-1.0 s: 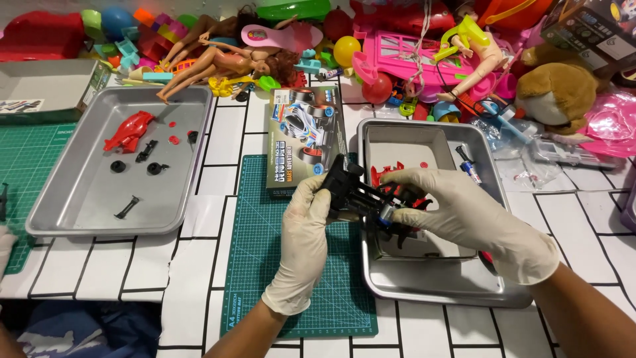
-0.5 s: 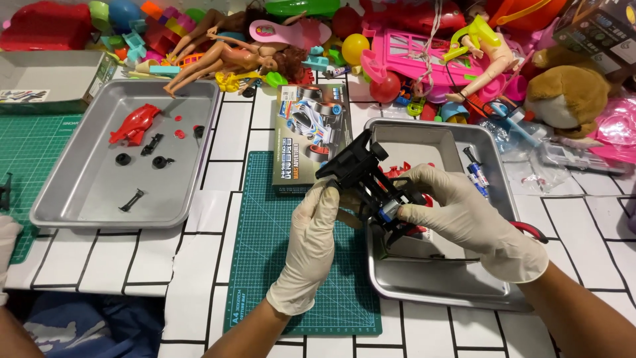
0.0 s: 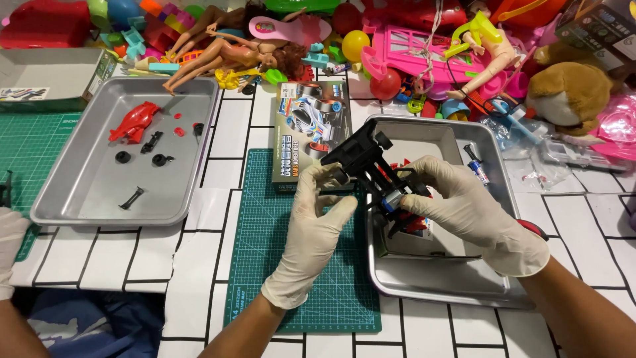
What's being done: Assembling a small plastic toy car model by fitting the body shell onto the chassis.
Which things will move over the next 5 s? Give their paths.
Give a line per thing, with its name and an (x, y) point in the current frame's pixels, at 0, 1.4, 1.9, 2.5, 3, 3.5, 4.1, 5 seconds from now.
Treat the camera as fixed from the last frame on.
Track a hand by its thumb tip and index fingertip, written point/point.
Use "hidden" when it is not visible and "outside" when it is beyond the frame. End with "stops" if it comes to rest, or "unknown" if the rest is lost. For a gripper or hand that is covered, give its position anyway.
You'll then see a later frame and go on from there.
black toy car chassis: (378, 179) (352, 183) (346, 181) (354, 189) (365, 195) stops
blue AA battery: (476, 173) (476, 173) (476, 173) (437, 180) (405, 187) hidden hidden (396, 190)
left hand: (357, 195)/(341, 167) (359, 193)/(362, 187) (349, 191)/(348, 171) (357, 201)/(352, 181) (369, 210)/(364, 186) (370, 217)/(373, 188) (370, 216)/(371, 186) (373, 216)/(368, 185)
right hand: (394, 202)/(395, 181) (415, 171)/(415, 150) (467, 159)/(466, 144) (488, 173)/(462, 167) (414, 183)/(414, 168) (411, 179)/(388, 171) (392, 194)/(375, 179) (394, 200)/(383, 173)

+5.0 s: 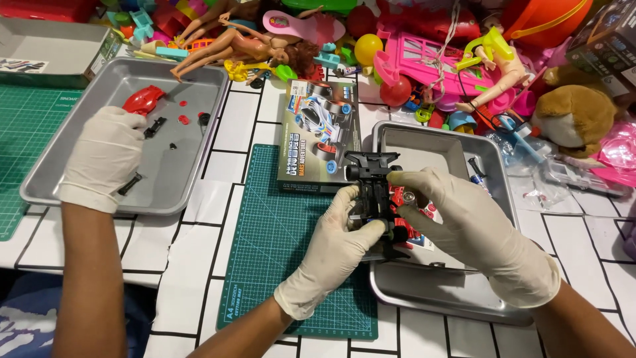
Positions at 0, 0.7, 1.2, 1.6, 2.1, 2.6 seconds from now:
blue AA battery: (407, 198) (402, 208) (388, 196) (383, 193) stops
left hand: (382, 222)/(378, 190) (391, 235)/(383, 189) (399, 233)/(386, 193) (395, 233)/(383, 189) stops
right hand: (404, 208)/(395, 180) (404, 207)/(409, 191) (403, 206)/(401, 199) (388, 216)/(392, 201) (391, 217)/(387, 206) (384, 218)/(382, 204)

